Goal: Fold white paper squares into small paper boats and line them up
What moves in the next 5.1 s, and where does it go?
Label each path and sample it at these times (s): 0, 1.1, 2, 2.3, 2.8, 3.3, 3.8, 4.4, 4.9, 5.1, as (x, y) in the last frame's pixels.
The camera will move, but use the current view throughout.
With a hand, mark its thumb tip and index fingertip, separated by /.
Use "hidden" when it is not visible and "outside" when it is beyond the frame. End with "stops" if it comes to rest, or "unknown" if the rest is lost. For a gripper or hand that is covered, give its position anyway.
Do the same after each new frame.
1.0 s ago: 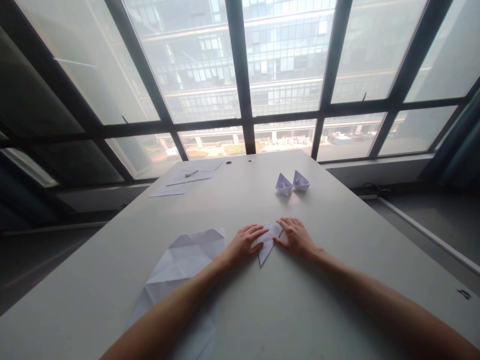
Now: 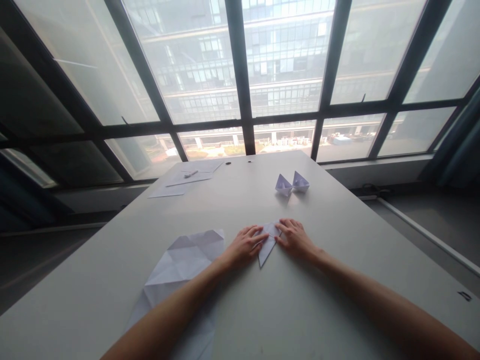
left hand: (261, 244)/(269, 236) (261, 245)/(270, 236) (268, 260)/(270, 236) (268, 262)/(271, 236) (268, 261)/(271, 237) (268, 261)/(272, 237) (268, 260)/(271, 235) (264, 253)/(270, 237) (255, 237)/(259, 239) (255, 235)/(256, 238)

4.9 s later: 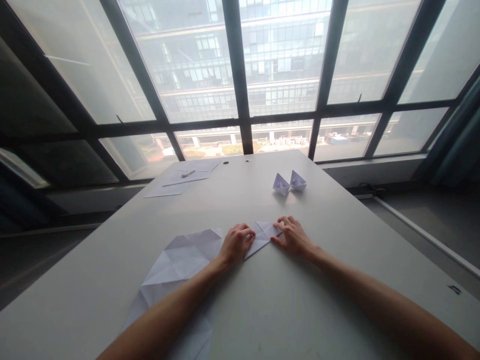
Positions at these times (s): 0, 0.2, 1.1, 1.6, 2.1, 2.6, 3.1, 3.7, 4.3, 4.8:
small folded white paper: (261, 236) (260, 234) (262, 230) (261, 227) (261, 226) (264, 228) (264, 226) (264, 226) (266, 238) (264, 244)
left hand: (253, 236)/(256, 238) (253, 234)/(254, 237) (257, 237)/(255, 241) (254, 238)/(256, 230) (252, 234)/(253, 234) (255, 234)/(258, 233) (256, 234)/(259, 229) (254, 231)/(258, 231) (256, 228)/(261, 227) (256, 236)/(261, 232)
right hand: (272, 238)/(273, 228) (272, 238)/(273, 229) (277, 233)/(272, 227) (278, 231)/(272, 229) (277, 229)/(271, 227) (271, 232)/(272, 214) (275, 233)/(270, 215) (273, 234)/(272, 211) (274, 226)/(270, 220) (271, 253)/(263, 245)

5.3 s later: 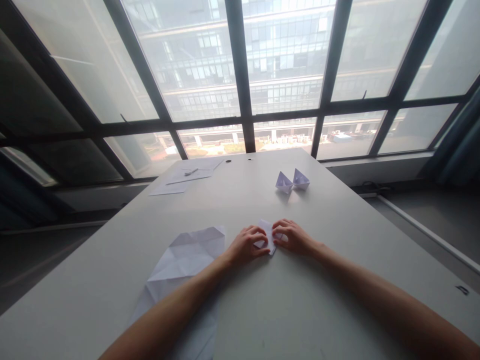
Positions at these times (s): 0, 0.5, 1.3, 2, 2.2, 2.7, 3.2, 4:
left hand: (268, 250)/(268, 244) (264, 243)/(271, 238) (268, 250)/(272, 237) (268, 250)/(270, 241) (267, 247)/(269, 241) (265, 243)/(270, 235) (264, 245)/(270, 230) (262, 242)/(265, 227)

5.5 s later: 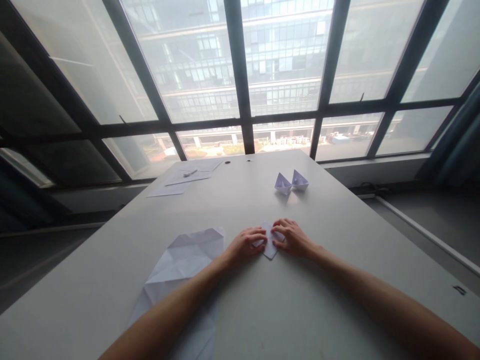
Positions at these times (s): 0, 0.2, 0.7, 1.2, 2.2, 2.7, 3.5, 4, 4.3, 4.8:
left hand: (265, 246)/(270, 242) (265, 246)/(269, 244) (265, 246)/(269, 244) (265, 244)/(269, 245) (261, 240)/(268, 237) (260, 240)/(265, 238) (260, 242)/(265, 241) (266, 247)/(265, 241) (262, 238)/(266, 239) (255, 235)/(264, 233)
right hand: (275, 242)/(271, 234) (275, 242)/(271, 234) (275, 242)/(271, 234) (276, 238)/(271, 235) (275, 238)/(271, 235) (278, 233)/(275, 231) (277, 237)/(271, 240) (275, 249)/(272, 240) (278, 237)/(275, 238) (281, 227)/(276, 224)

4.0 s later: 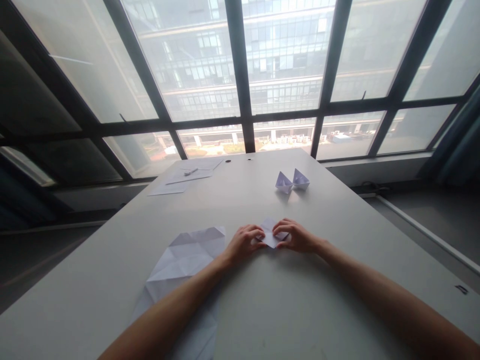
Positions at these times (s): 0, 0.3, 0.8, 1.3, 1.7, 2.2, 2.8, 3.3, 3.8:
left hand: (266, 246)/(266, 240) (263, 236)/(267, 237) (256, 233)/(265, 232) (262, 238)/(270, 232) (261, 236)/(266, 236) (258, 233)/(255, 240) (258, 235)/(256, 236) (257, 233)/(262, 231) (259, 234)/(263, 231)
right hand: (276, 247)/(273, 238) (279, 236)/(276, 237) (282, 226)/(276, 223) (279, 232)/(271, 231) (278, 231)/(276, 235) (283, 226)/(283, 227) (282, 227)/(280, 229) (281, 227)/(277, 225) (279, 228)/(279, 234)

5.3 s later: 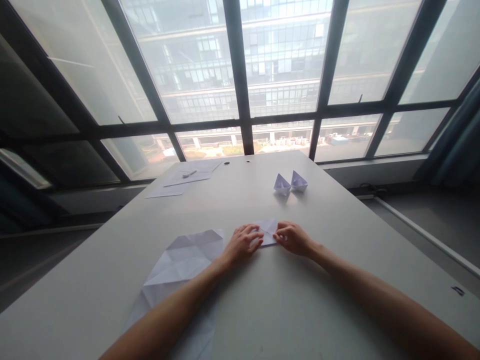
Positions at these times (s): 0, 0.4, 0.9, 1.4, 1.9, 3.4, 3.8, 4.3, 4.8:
left hand: (262, 241)/(265, 237) (259, 240)/(266, 236) (260, 239)/(259, 227) (261, 244)/(261, 232) (260, 241)/(256, 229) (260, 242)/(258, 232) (256, 236)/(256, 227) (253, 229)/(255, 220) (253, 231)/(259, 229)
right hand: (274, 235)/(277, 244) (274, 235)/(269, 229) (274, 238)/(271, 234) (274, 238)/(276, 230) (274, 239)/(279, 230) (277, 242)/(280, 230) (277, 229)/(276, 218) (274, 227)/(270, 216) (276, 228)/(270, 228)

